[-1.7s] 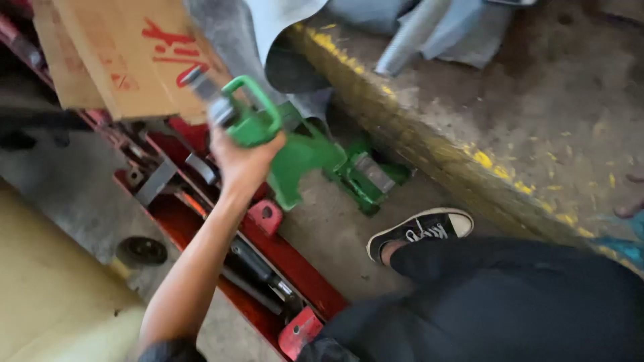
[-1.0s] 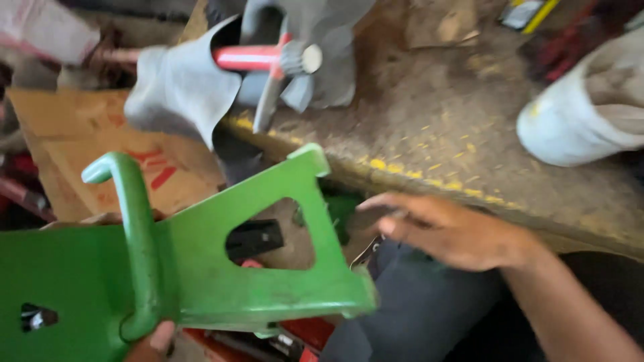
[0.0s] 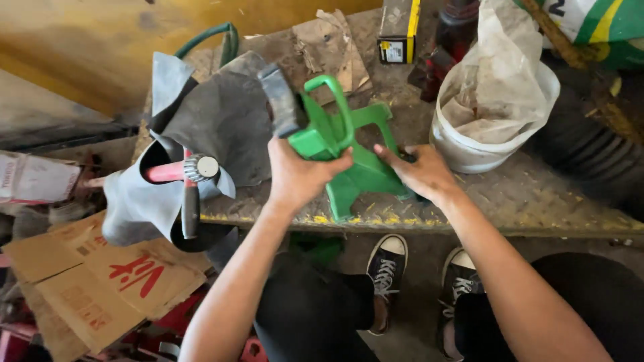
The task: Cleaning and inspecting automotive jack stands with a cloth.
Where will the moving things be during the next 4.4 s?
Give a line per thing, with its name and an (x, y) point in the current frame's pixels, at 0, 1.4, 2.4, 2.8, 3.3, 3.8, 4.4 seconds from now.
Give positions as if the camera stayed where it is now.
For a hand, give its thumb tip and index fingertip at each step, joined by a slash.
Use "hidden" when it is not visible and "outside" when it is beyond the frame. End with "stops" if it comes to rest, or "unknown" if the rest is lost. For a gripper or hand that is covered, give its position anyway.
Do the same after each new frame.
green jack stand base: (347, 156) (310, 199) (286, 202) (326, 179) (330, 175) (310, 164) (310, 164)
black toothed ratchet bar: (280, 101) (311, 84) (276, 46) (152, 59) (163, 300) (283, 273) (285, 268)
teal cleaning cloth: (408, 161) (386, 201) (378, 177) (380, 182) (382, 182) (427, 178) (416, 215)
left hand: (351, 153)/(340, 137) (353, 98)/(322, 80) (334, 44)/(283, 16) unknown
right hand: (383, 152)/(411, 156) (386, 149)/(380, 132) (374, 138)/(368, 122) (375, 144)/(371, 123) (378, 137)/(374, 144) (428, 185)/(434, 155) (411, 231)/(414, 200)

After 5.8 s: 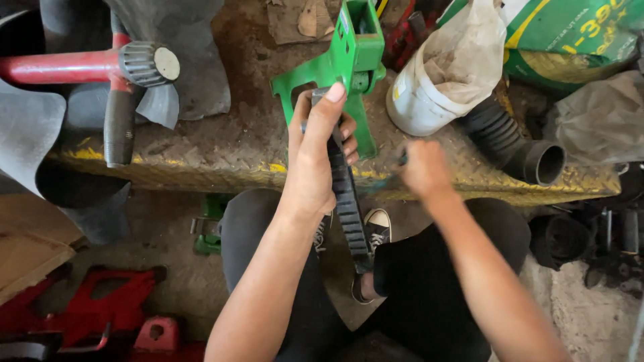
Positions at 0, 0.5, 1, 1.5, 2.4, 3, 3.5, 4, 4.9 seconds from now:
black toothed ratchet bar: (343, 186) (343, 187) (346, 188) (353, 183) (391, 237) (346, 151) (339, 145) (356, 125) (331, 126)
teal cleaning cloth: (399, 166) (593, 78) (450, 145) (439, 150) (374, 171) (360, 130) (354, 92) (395, 67) (360, 138)
left hand: (334, 89)/(336, 97) (337, 95)/(336, 98) (323, 90)/(328, 105) (338, 89)/(341, 102) (303, 143)/(355, 118) (297, 103)/(342, 95) (291, 106)/(328, 64) (321, 99)/(371, 85) (283, 99)/(346, 67)
right hand: (394, 167)/(399, 158) (597, 73)/(598, 70) (459, 141)/(464, 131) (441, 156)/(440, 142) (396, 183)/(386, 156) (379, 147)/(372, 116) (379, 90)/(378, 44) (396, 112)/(397, 74) (375, 177)/(352, 156)

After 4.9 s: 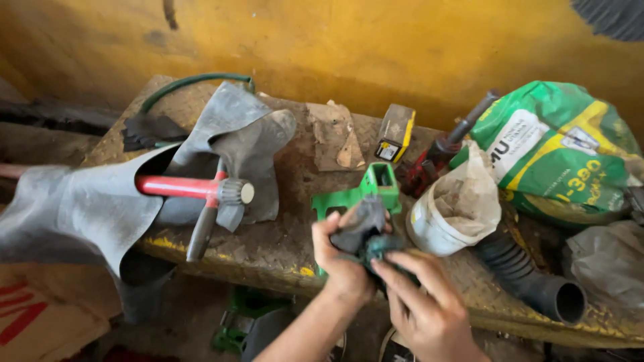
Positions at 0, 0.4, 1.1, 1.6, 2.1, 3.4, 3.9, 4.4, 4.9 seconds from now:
black toothed ratchet bar: (362, 236) (363, 243) (358, 231) (363, 234) (344, 231) (350, 224) (344, 226) (330, 226) (336, 234)
teal cleaning cloth: (382, 249) (376, 267) (372, 262) (384, 250) (385, 272) (401, 287) (402, 287) (414, 289) (464, 248)
left hand: (332, 216)/(375, 200) (321, 212)/(365, 198) (321, 211)/(363, 198) (330, 223)/(365, 197) (271, 211)/(321, 184) (323, 178)/(345, 198) (310, 180)/(332, 197) (279, 171)/(308, 188) (290, 179)/(309, 179)
right hand: (391, 276)/(376, 261) (390, 279)/(380, 264) (388, 259)/(377, 240) (388, 253)/(379, 231) (389, 273)/(378, 254) (401, 277)/(392, 256) (399, 280)/(390, 260) (413, 287)/(401, 271) (471, 247)/(467, 231)

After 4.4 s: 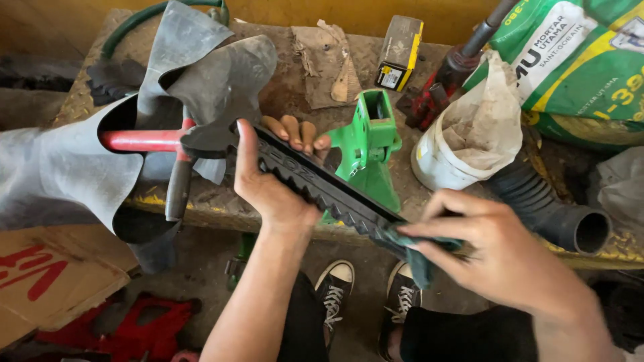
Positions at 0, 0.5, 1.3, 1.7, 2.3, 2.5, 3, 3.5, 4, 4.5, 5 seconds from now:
black toothed ratchet bar: (312, 186) (319, 196) (324, 197) (314, 211) (346, 214) (356, 223) (361, 236) (366, 235) (367, 232) (364, 220) (383, 223)
teal cleaning cloth: (418, 251) (480, 199) (412, 221) (400, 277) (325, 348) (347, 285) (354, 227) (385, 210) (385, 225) (386, 213) (399, 180)
left hand: (240, 123)/(280, 142) (254, 133)/(278, 131) (282, 165)/(304, 125) (240, 140)/(294, 116) (312, 127)/(358, 154) (335, 128)/(384, 164) (335, 127)/(395, 157) (348, 133)/(425, 132) (349, 140)/(420, 134) (331, 128)/(388, 122) (351, 159)/(387, 156)
right hand: (416, 250)/(401, 232) (489, 198)/(485, 178) (409, 230)/(405, 213) (389, 289)/(381, 253) outside (364, 292)/(351, 281) (364, 233)/(360, 210) (379, 208)/(392, 187) (383, 226)/(398, 209) (379, 212)/(394, 193) (389, 176)/(410, 165)

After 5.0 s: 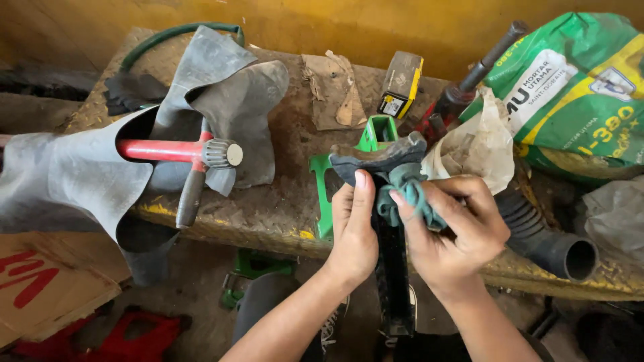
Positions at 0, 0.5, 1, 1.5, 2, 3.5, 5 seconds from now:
black toothed ratchet bar: (390, 236) (386, 251) (387, 250) (395, 244) (396, 257) (336, 199) (316, 189)
teal cleaning cloth: (408, 196) (417, 173) (432, 172) (444, 177) (410, 189) (365, 269) (379, 272)
left hand: (362, 176)/(394, 174) (362, 159)/(407, 177) (373, 160)/(414, 195) (377, 167)/(417, 190) (368, 210)/(408, 198) (257, 141)/(328, 139) (261, 140)/(306, 158)
right hand: (399, 192)/(418, 182) (413, 169)/(431, 162) (435, 171)/(447, 159) (446, 173)/(463, 166) (398, 195)/(407, 178) (368, 284)/(359, 263) (386, 274)/(380, 256)

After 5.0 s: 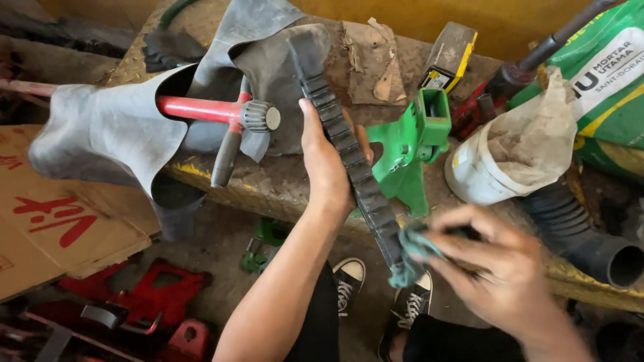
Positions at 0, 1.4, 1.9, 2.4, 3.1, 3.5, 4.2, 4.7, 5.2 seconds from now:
black toothed ratchet bar: (352, 161) (357, 152) (367, 157) (368, 158) (383, 159) (394, 174) (411, 185) (410, 197) (429, 200)
teal cleaning cloth: (415, 251) (393, 225) (447, 181) (410, 201) (423, 189) (435, 186) (447, 202) (428, 176) (451, 174)
left hand: (300, 103)/(344, 127) (313, 107)/(343, 102) (317, 112)/(335, 92) (329, 114)/(328, 89) (352, 132)/(341, 106) (362, 129)/(361, 94) (388, 145)/(381, 105) (377, 138)/(383, 113) (420, 160)/(405, 117)
right hand: (421, 255)/(417, 235) (393, 212)/(394, 193) (436, 174)/(443, 166) (399, 219)/(394, 204) (411, 196)/(413, 183) (426, 182)/(431, 166) (423, 191)/(444, 185) (431, 195)/(447, 158) (452, 184)/(474, 163)

